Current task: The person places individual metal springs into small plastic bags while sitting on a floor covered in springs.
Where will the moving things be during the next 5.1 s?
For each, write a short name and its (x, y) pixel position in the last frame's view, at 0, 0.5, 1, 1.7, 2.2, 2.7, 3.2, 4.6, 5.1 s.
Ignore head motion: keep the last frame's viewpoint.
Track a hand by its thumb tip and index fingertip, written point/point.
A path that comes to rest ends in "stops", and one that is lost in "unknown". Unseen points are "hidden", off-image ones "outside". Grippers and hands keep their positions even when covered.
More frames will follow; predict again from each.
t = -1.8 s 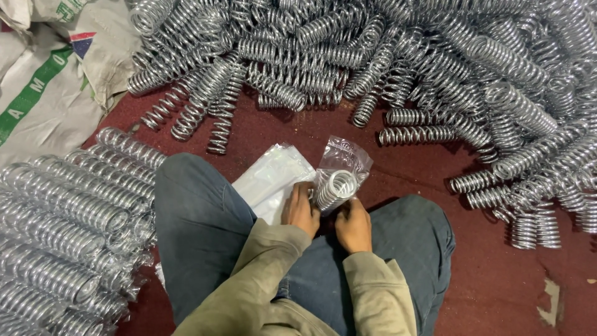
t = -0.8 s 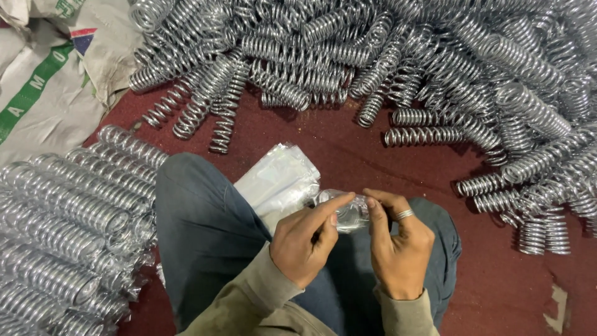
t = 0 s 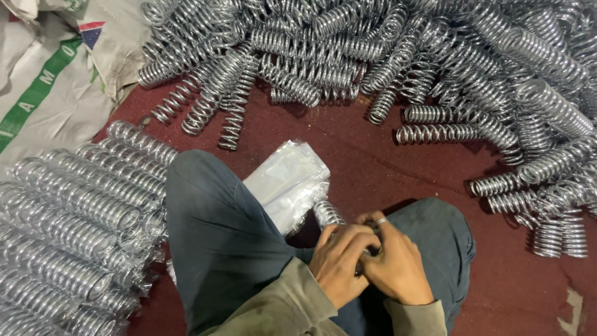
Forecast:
chrome coil spring: (343, 233) (242, 214) (153, 233) (48, 254) stops
clear plastic bag: (343, 233) (242, 214) (153, 233) (48, 254) stops
chrome coil spring: (437, 133) (437, 133) (437, 133) (420, 141) (335, 199) (335, 198) (336, 196) (329, 203) (329, 203)
clear plastic bag: hidden hidden hidden hidden hidden hidden (274, 165) (375, 274) (304, 287)
left hand: (370, 259)/(372, 247) (236, 225)/(241, 192) unknown
right hand: (371, 251)/(361, 224) (278, 271)/(256, 231) (326, 222)/(325, 194) (385, 158)/(410, 154) (323, 195)/(352, 195) (325, 188)/(360, 183) (328, 186)/(351, 179) (413, 212)/(396, 221) (353, 233)/(351, 245)

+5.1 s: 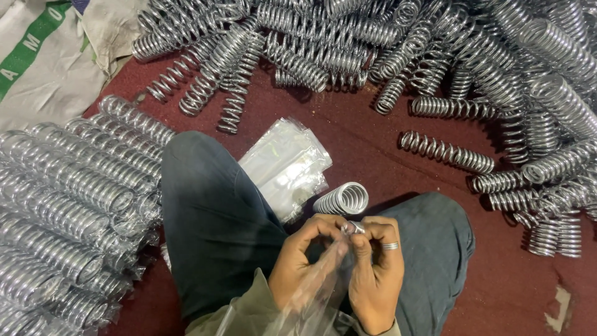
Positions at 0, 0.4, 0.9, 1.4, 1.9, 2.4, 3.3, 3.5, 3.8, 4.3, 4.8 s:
chrome coil spring: (341, 201) (341, 201) (341, 201) (341, 205) (343, 212) (350, 188) (345, 242) (307, 214) (34, 179) outside outside
clear plastic bag: (312, 285) (285, 266) (273, 225) (349, 206) (348, 221) (349, 180) (345, 240) (308, 213) (36, 179) outside outside
left hand: (341, 243)/(340, 242) (320, 203)/(324, 220) (340, 182)/(344, 183) (317, 191)/(313, 195) (333, 228)/(331, 191) (349, 213)/(335, 184) (363, 257)/(366, 228) (319, 225)/(327, 204) (47, 221)/(91, 191) (215, 240)/(200, 203) (219, 227)/(214, 200)
right hand: (366, 232)/(363, 244) (352, 231)/(350, 240) (362, 188)/(356, 192) (334, 193)/(331, 194) (334, 237)/(332, 222) (346, 226)/(354, 192) (364, 244)/(375, 195) (346, 242)/(369, 201) (339, 252)/(347, 225) (273, 206)/(271, 192) (241, 144)/(251, 130)

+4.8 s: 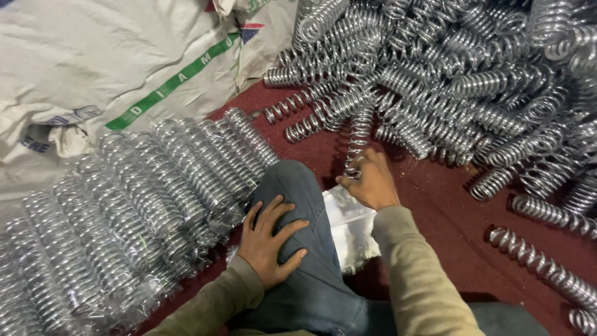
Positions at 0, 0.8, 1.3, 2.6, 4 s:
chrome coil spring: (359, 140) (429, 278) (435, 281) stops
left hand: (305, 251)/(309, 225) outside (344, 265)/(335, 262) outside outside
right hand: (339, 179)/(351, 169) (422, 258)/(431, 264) outside/(345, 330) outside unknown

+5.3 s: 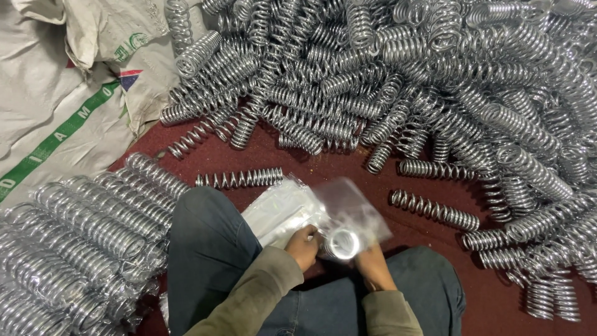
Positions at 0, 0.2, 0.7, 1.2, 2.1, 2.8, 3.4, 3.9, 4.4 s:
chrome coil spring: (339, 245) (338, 247) (341, 238) (335, 225) (331, 267) (3, 258) (14, 280) stops
clear plastic bag: (347, 217) (341, 236) (351, 224) (338, 221) (332, 268) (3, 258) (14, 280) stops
chrome coil spring: (240, 178) (240, 178) (240, 178) (240, 178) (240, 178) (240, 178) (239, 171) (332, 206) (334, 224)
left hand: (323, 233)/(328, 240) (317, 233)/(317, 241) (318, 254)/(330, 230) (343, 248)/(330, 227) (349, 284)/(348, 255) (83, 323)/(65, 268) (237, 250)/(213, 225) (277, 201)/(266, 186) (276, 191)/(268, 185)
right hand: (359, 238)/(366, 223) (352, 239)/(358, 223) (353, 255)/(351, 240) (331, 268)/(349, 230) (345, 270)/(349, 234) (309, 280)/(309, 263) (261, 178)/(259, 165) (313, 213)/(325, 194) (315, 235)/(325, 221)

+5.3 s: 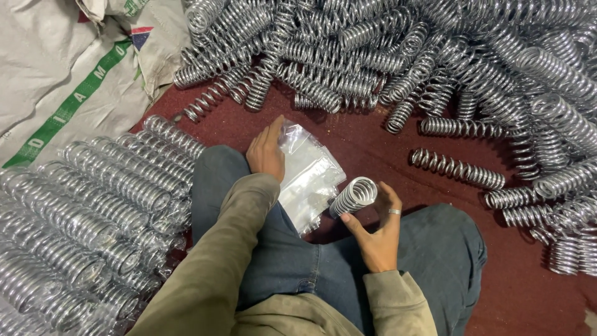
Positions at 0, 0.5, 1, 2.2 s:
clear plastic bag: (297, 159) (320, 228) (337, 256) (310, 262)
left hand: (277, 141)/(279, 120) (335, 196)/(330, 183) (321, 256)/(318, 244) (331, 193)/(331, 198)
right hand: (341, 216)/(384, 184) (423, 189)/(427, 192) (412, 224)/(402, 230) (359, 197)/(356, 196)

